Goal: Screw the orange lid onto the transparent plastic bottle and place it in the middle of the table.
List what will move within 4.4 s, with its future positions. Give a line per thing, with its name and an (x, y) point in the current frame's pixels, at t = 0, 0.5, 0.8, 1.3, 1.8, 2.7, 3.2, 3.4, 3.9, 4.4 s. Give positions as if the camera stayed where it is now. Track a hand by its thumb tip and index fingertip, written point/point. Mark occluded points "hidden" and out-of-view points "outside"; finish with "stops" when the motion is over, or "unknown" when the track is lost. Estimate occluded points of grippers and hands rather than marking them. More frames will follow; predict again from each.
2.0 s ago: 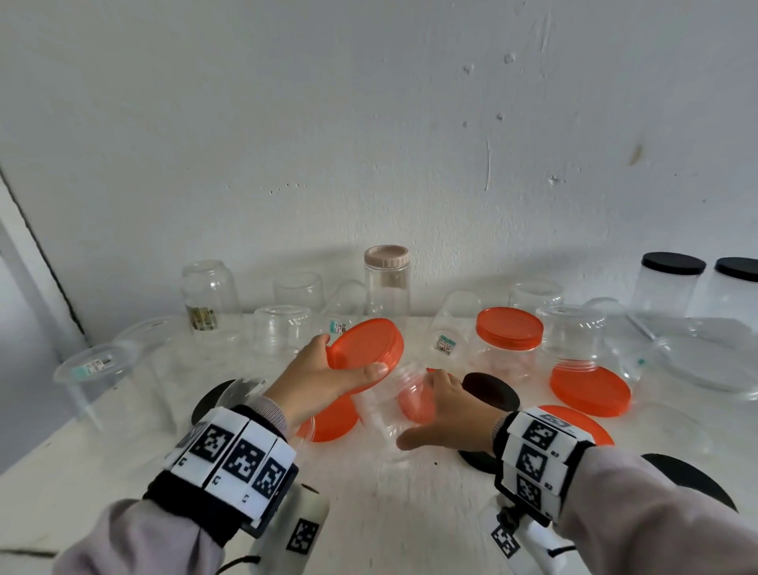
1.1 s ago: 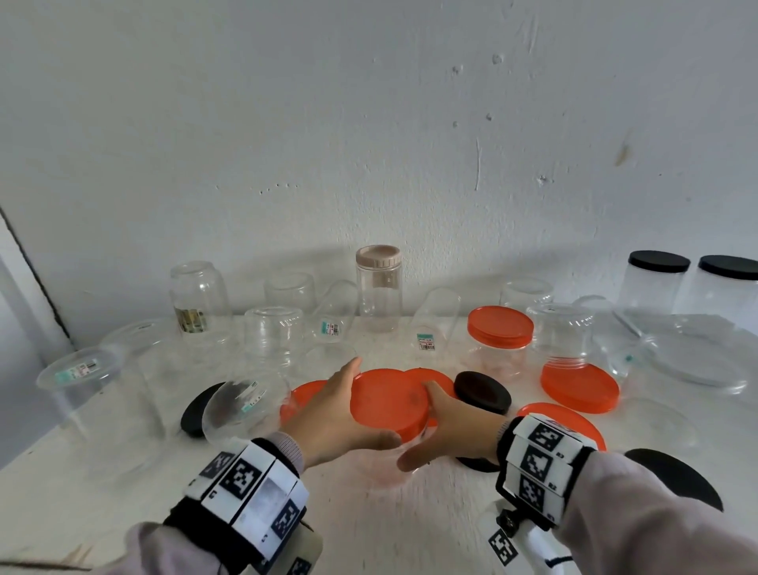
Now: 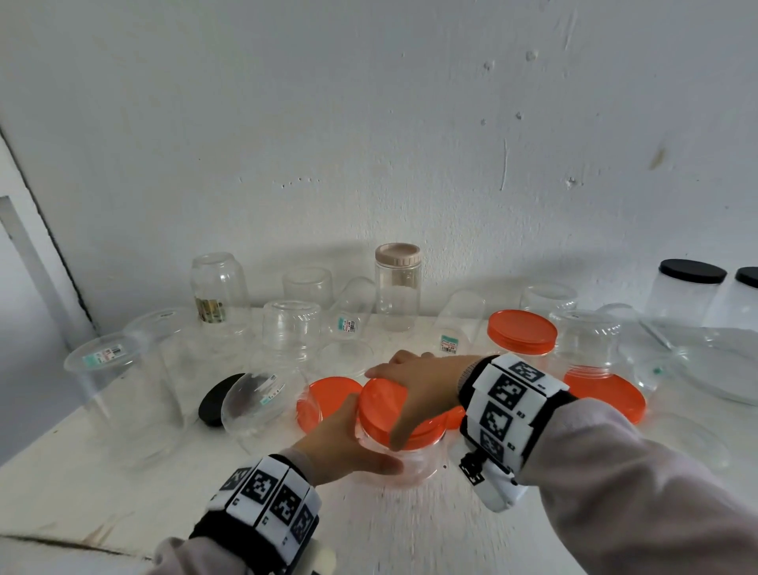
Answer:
right hand: (384, 448)/(364, 370) (398, 444)/(373, 362) (367, 441)/(385, 369) (363, 441)/(368, 373) (367, 444)/(369, 371) (361, 436)/(391, 379) (360, 439)/(387, 379) (388, 450)/(378, 369) (381, 451)/(378, 372) (377, 444)/(379, 378)

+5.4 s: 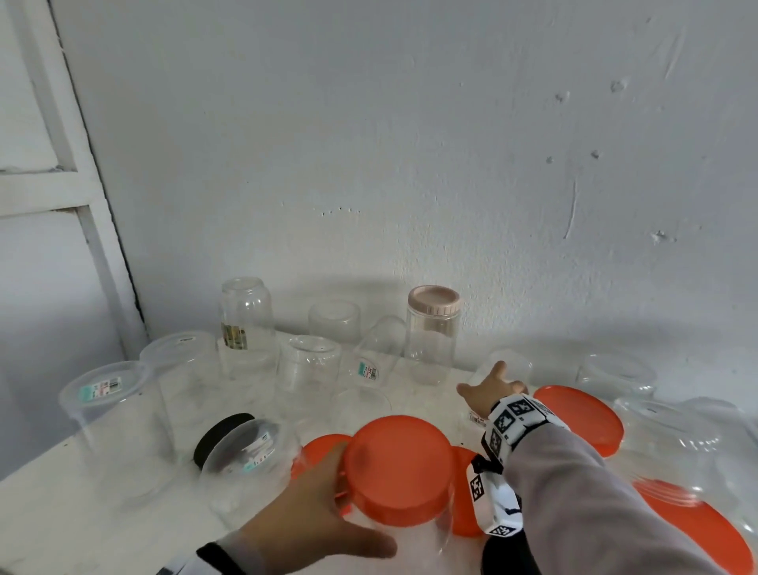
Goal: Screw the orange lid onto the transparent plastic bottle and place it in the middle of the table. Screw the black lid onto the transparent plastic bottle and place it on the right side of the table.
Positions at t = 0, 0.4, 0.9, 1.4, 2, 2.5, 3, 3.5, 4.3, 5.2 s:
orange lid: (399, 467) (402, 380) (445, 372) (464, 378) (453, 374) stops
short clear plastic jar: (400, 529) (405, 421) (446, 408) (465, 413) (458, 417) (458, 417) (458, 417) hidden hidden hidden
tall clear plastic bottle with label: (500, 377) (483, 379) (539, 371) (566, 403) (584, 425) (538, 452) (438, 498) (437, 522) (438, 528) (440, 538)
black lid: (509, 555) (509, 555) (509, 555) (509, 555) (574, 527) (481, 404) (423, 420) (449, 537) (450, 564) (426, 546)
left hand: (396, 554)/(380, 439) (421, 433)/(379, 380) (466, 417)/(424, 381) (491, 412)/(458, 346) (561, 544)/(531, 469) (491, 385)/(448, 385) (437, 378)/(413, 350) (481, 492)/(439, 396) (478, 555)/(433, 399) (457, 572)/(440, 470)
right hand: (463, 389)/(499, 368) (478, 351)/(482, 355) (560, 351)/(566, 335) (610, 399)/(565, 403) (644, 425)/(589, 422) (564, 454)/(539, 458) outside/(463, 474) outside/(454, 456) outside/(459, 466) (444, 537)/(394, 437)

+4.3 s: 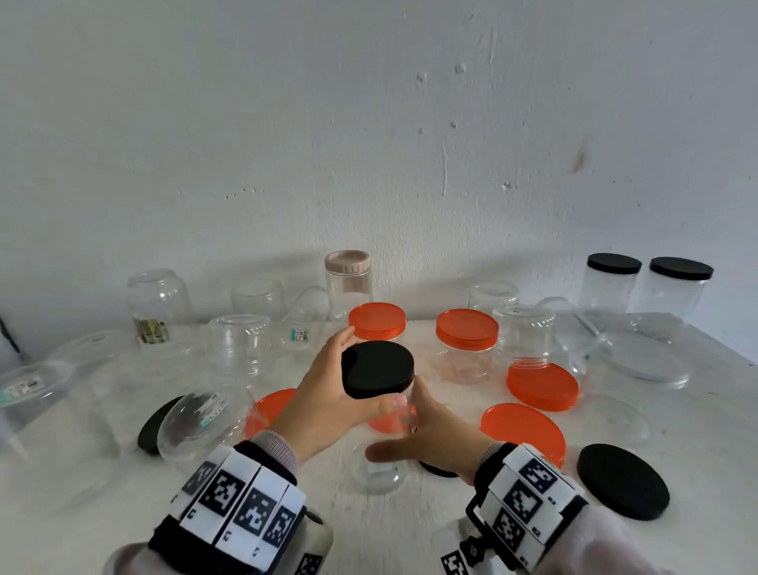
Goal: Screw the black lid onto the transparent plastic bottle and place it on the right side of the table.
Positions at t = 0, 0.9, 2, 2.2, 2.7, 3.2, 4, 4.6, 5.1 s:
left hand: (403, 401)/(358, 322) (395, 434)/(372, 371) (397, 431)/(369, 367) (397, 431)/(369, 368) (397, 429)/(371, 368) (399, 430)/(370, 367) (398, 433)/(376, 379) (399, 432)/(368, 371) (399, 432)/(369, 374)
right hand: (364, 453)/(387, 373) (381, 406)/(333, 357) (348, 403)/(354, 352) (352, 405)/(351, 347) (338, 398)/(364, 354) (340, 400)/(355, 353) (359, 399)/(339, 344) (361, 398)/(334, 347) (361, 399)/(341, 340)

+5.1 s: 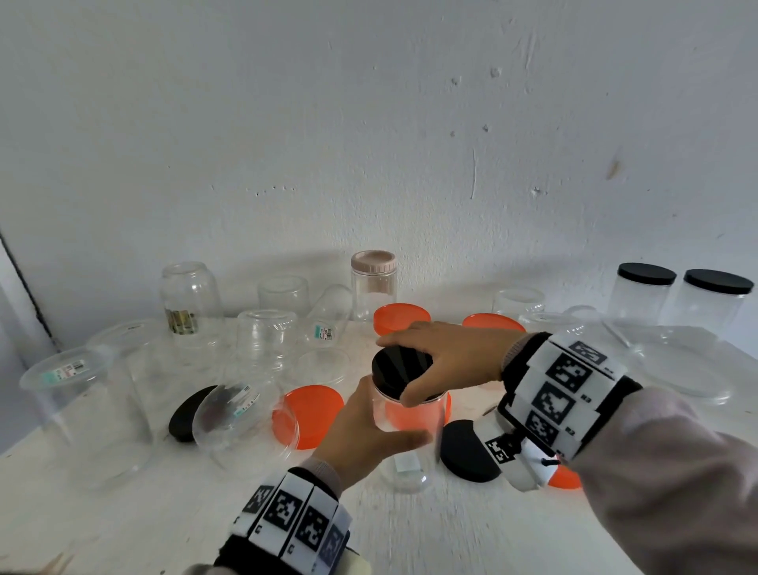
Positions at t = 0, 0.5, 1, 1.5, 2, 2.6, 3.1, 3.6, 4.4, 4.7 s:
right hand: (395, 397)/(373, 339) (389, 398)/(375, 340) (390, 398)/(369, 344) (386, 397)/(374, 346) (385, 393)/(370, 343) (373, 394)/(381, 348) (373, 396)/(380, 344) (374, 391)/(385, 345) (387, 398)/(370, 347) (373, 389)/(379, 344)

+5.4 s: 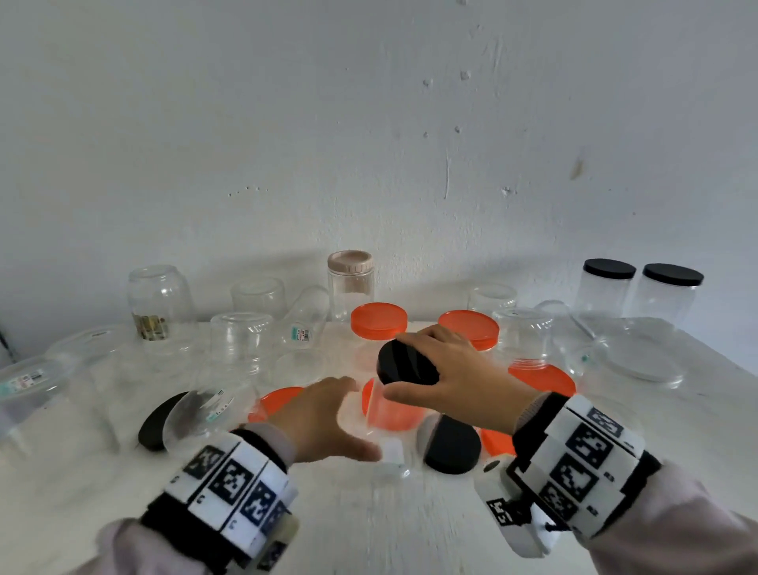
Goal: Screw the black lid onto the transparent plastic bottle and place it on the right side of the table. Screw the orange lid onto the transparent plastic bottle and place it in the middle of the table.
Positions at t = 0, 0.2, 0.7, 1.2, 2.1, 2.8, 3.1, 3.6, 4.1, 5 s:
tall clear plastic bottle with label: (399, 421) (500, 354) (729, 313) (706, 344) (718, 349) (718, 349) (718, 349) hidden hidden hidden
black lid: (409, 366) (540, 298) outside (721, 306) (737, 302) (737, 302) (737, 302) hidden hidden hidden
short clear plastic jar: (213, 422) (213, 422) (244, 433) (307, 400) (412, 415) (402, 428) (413, 430) (408, 449) stops
orange lid: (500, 441) (500, 441) (500, 441) (500, 441) (500, 441) (595, 416) (505, 361) (426, 403) stops
left hand: (381, 448)/(365, 380) (280, 469)/(293, 385) (230, 478)/(266, 389) (325, 415)/(267, 380) (429, 419)/(375, 405) (416, 464)/(358, 402) (434, 468)/(367, 397) (428, 469)/(364, 403) (417, 467)/(365, 406) (418, 466)/(361, 404)
right hand: (382, 387)/(390, 332) (512, 325)/(508, 268) (711, 301)/(757, 274) (691, 325)/(727, 307) (615, 305)/(618, 274) (509, 457)/(480, 386) (436, 405)/(406, 330) (406, 448)/(341, 388) (372, 460)/(355, 387) (385, 462)/(357, 383)

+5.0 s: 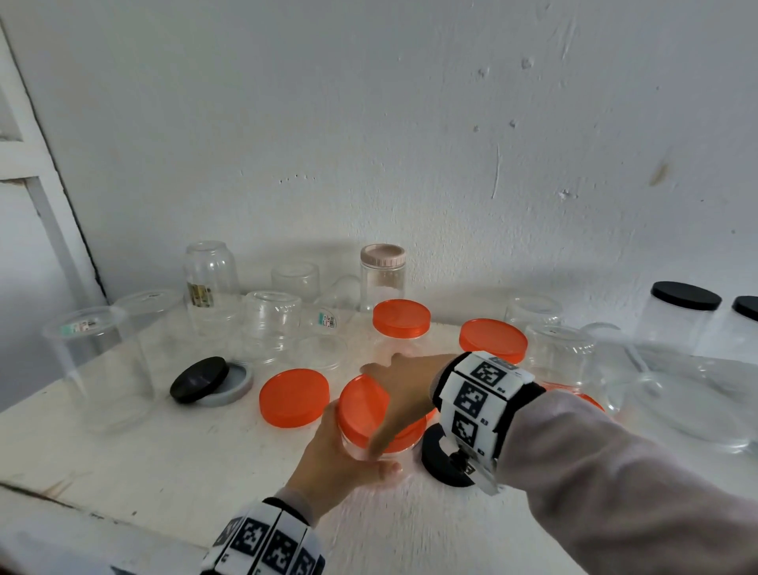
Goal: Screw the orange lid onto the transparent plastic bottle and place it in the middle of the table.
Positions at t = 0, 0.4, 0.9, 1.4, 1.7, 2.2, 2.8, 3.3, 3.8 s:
right hand: (360, 459)/(358, 376) (349, 454)/(360, 377) (359, 457)/(358, 377) (364, 454)/(350, 377) (367, 457)/(350, 375) (363, 457)/(351, 376) (357, 456)/(349, 378) (337, 433)/(372, 377) (364, 458)/(355, 374)

